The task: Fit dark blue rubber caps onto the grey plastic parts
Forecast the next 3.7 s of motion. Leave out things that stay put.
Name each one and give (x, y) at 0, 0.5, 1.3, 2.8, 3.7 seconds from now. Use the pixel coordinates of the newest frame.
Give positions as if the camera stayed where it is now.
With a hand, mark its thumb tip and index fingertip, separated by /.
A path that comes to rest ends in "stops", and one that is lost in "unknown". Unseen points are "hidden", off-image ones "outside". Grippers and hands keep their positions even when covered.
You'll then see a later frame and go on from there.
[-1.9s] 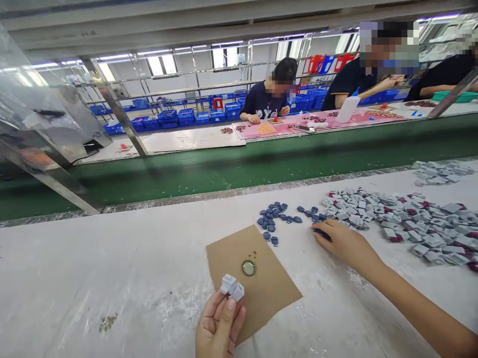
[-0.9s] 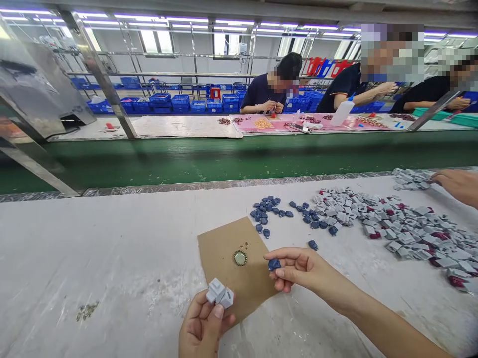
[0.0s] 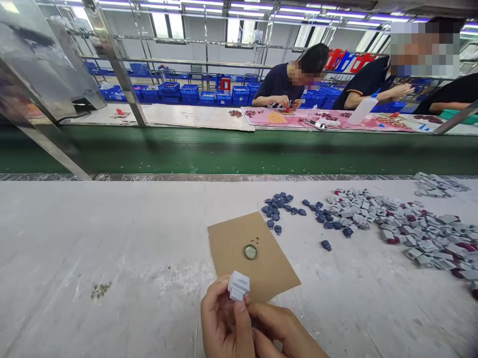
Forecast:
grey and maroon plastic part: (238, 285) (217, 278) (225, 271) (225, 296) (229, 293)
dark blue rubber cap: hidden hidden (250, 280) (239, 272) (238, 279)
left hand: (237, 293)/(226, 284) (221, 282)/(210, 279) (226, 274)/(216, 272) (239, 291)/(224, 283) (234, 290)/(224, 284)
right hand: (247, 331)/(245, 342) (231, 322)/(224, 313) (251, 279)/(245, 275) (247, 275)/(236, 269) (247, 282)/(237, 290)

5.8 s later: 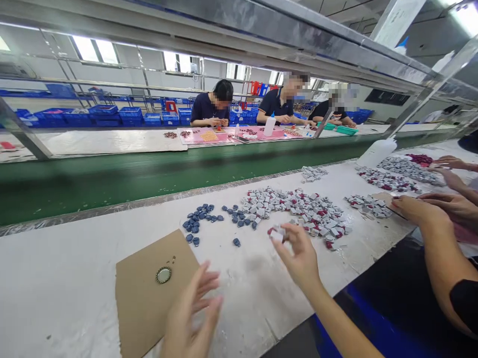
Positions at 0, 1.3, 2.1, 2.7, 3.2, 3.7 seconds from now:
grey and maroon plastic part: (277, 235) (117, 316) (94, 342) (87, 349) outside outside
dark blue rubber cap: (196, 242) (196, 242) (191, 250) (153, 273) (85, 338) (86, 348)
right hand: (274, 241)/(278, 230) (123, 322)/(109, 317) (188, 252)/(188, 249) (158, 274)/(152, 275) (94, 338)/(76, 336) (98, 345)/(76, 354)

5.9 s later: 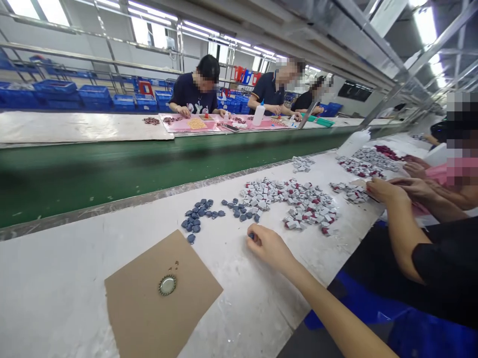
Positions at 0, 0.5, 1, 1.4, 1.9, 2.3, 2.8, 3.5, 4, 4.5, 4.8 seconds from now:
dark blue rubber cap: (254, 238) (263, 242) (273, 246) (241, 297) (208, 291) hidden hidden (136, 357) (169, 295) (166, 285) (163, 290)
grey and maroon plastic part: hidden (290, 221) (261, 248) (216, 301) (125, 351) (128, 353) outside outside outside outside outside
right hand: (250, 238)/(248, 238) (289, 216)/(297, 221) (259, 248)/(264, 245) (219, 296)/(220, 287) (201, 293)/(201, 284) (147, 338)/(121, 340) (162, 309)/(162, 313) outside (164, 295)/(163, 286) (168, 288)/(164, 284) (163, 295)/(159, 293)

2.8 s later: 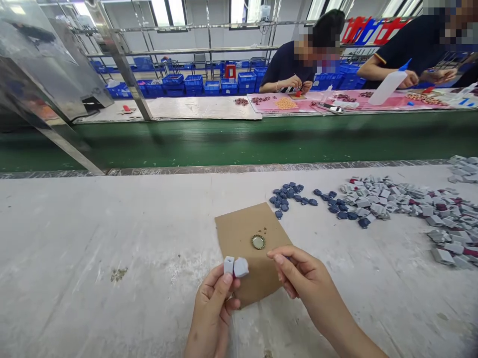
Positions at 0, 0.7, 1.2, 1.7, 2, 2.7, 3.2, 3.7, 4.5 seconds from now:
dark blue rubber cap: hidden (260, 272) (275, 246) (262, 238) (261, 240) (257, 288) (265, 239) (258, 237) (246, 273)
grey and maroon plastic part: (235, 266) (244, 274) (246, 277) (236, 272) (230, 270) (226, 265) (223, 262) (222, 269) (234, 283)
left hand: (234, 272)/(231, 265) (251, 280)/(252, 272) (246, 282)/(242, 277) (242, 277)/(237, 278) (233, 271)/(231, 274) unknown
right hand: (272, 252)/(264, 256) (252, 279)/(243, 267) (275, 243)/(267, 237) (265, 241)/(259, 237) (263, 244)/(258, 241) (251, 298)/(241, 285) (272, 242)/(262, 238) (261, 242)/(254, 237) (255, 276)/(245, 277)

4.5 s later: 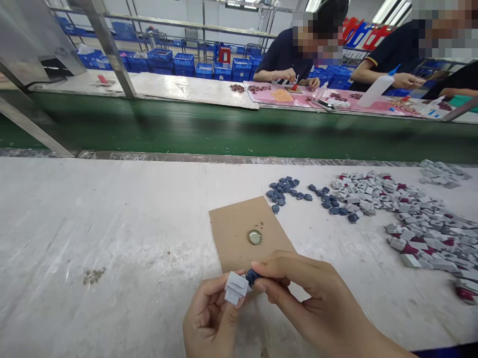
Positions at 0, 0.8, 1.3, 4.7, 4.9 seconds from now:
dark blue rubber cap: (252, 277) (285, 298) hidden hidden hidden
grey and maroon plastic part: (236, 287) (265, 293) (275, 306) hidden hidden
grey and maroon plastic part: hidden hidden hidden (385, 281) (319, 286)
left hand: (244, 288)/(234, 281) (268, 299)/(261, 281) (275, 315)/(275, 289) (340, 301)/(325, 282) (331, 299)/(322, 286)
right hand: (262, 279)/(251, 282) (257, 220)/(235, 246) (256, 230)/(242, 284) (382, 285)/(373, 271) (333, 312)/(313, 293)

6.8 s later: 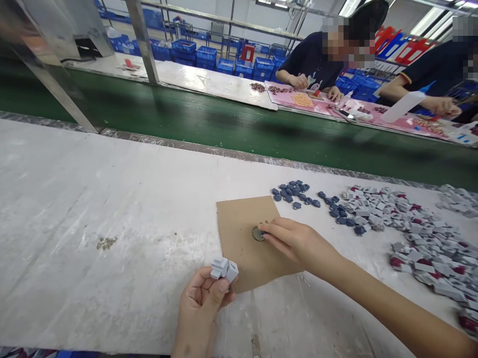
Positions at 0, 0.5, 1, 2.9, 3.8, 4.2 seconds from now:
grey and maroon plastic part: (224, 271) (227, 275) (229, 297) hidden hidden hidden
dark blue rubber cap: (261, 232) (263, 243) (251, 281) hidden hidden hidden
grey and maroon plastic part: hidden hidden hidden (279, 282) (243, 285) (254, 305)
dark blue rubber cap: (297, 205) (297, 205) (297, 205) (297, 205) (301, 203) (305, 211)
left hand: (232, 274)/(223, 269) (235, 281)/(224, 269) (245, 299)/(233, 282) (300, 294)/(287, 273) (244, 278)/(236, 258) (253, 291)/(242, 281)
right hand: (270, 234)/(259, 234) (269, 247)/(254, 238) (260, 287)/(242, 277) (293, 297)/(292, 265) (302, 207)/(298, 199) (307, 215)/(300, 212)

